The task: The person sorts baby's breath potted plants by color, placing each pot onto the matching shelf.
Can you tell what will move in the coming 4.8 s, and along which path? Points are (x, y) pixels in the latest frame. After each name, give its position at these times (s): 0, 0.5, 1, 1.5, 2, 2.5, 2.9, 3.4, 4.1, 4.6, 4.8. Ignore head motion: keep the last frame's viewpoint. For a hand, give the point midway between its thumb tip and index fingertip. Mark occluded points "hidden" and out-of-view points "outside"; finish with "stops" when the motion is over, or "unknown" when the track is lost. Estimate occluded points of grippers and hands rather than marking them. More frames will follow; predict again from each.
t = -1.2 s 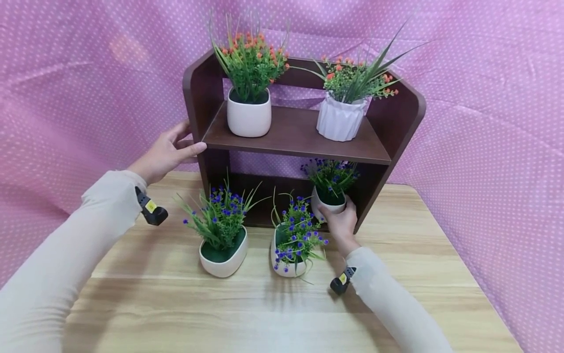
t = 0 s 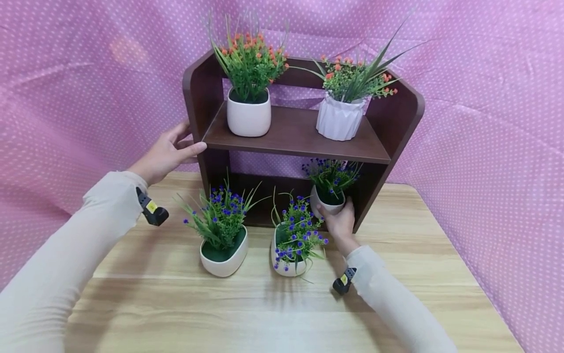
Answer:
right hand: (329, 200) (332, 210) (324, 236) (310, 255) (298, 261) (290, 256) (288, 250) stops

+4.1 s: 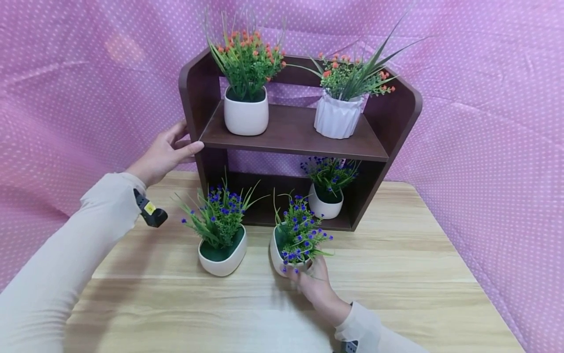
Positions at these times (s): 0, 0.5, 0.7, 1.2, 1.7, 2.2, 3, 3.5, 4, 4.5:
white pot of purple flowers: (295, 241) (295, 241) (295, 241) (297, 240) (304, 214) (295, 199) (290, 188) stops
right hand: (287, 252) (286, 251) (284, 252) (287, 254) (290, 231) (285, 209) (280, 191) (280, 192) (281, 192) (286, 198)

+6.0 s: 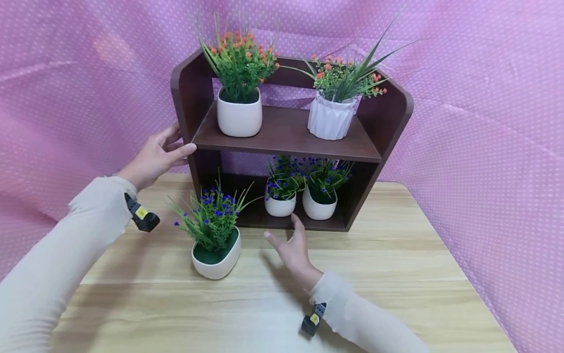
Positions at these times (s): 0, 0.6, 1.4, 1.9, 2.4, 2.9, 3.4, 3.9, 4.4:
right hand: (277, 222) (250, 244) (226, 250) (226, 245) (228, 242) (236, 235) (225, 249) stops

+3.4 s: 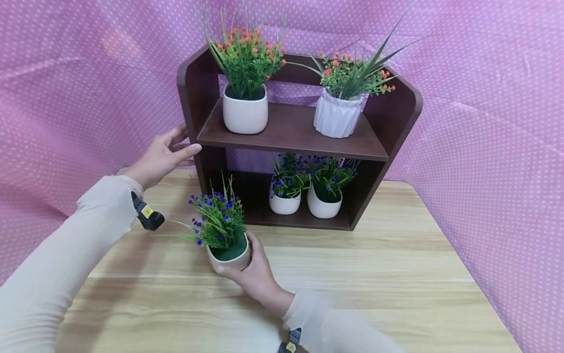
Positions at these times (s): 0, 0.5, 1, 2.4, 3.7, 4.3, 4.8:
white pot of purple flowers: (224, 235) (224, 234) (225, 234) (232, 235) (245, 192) (246, 185) (245, 182)
right hand: (229, 246) (226, 248) (227, 247) (234, 246) (242, 204) (242, 196) (242, 191)

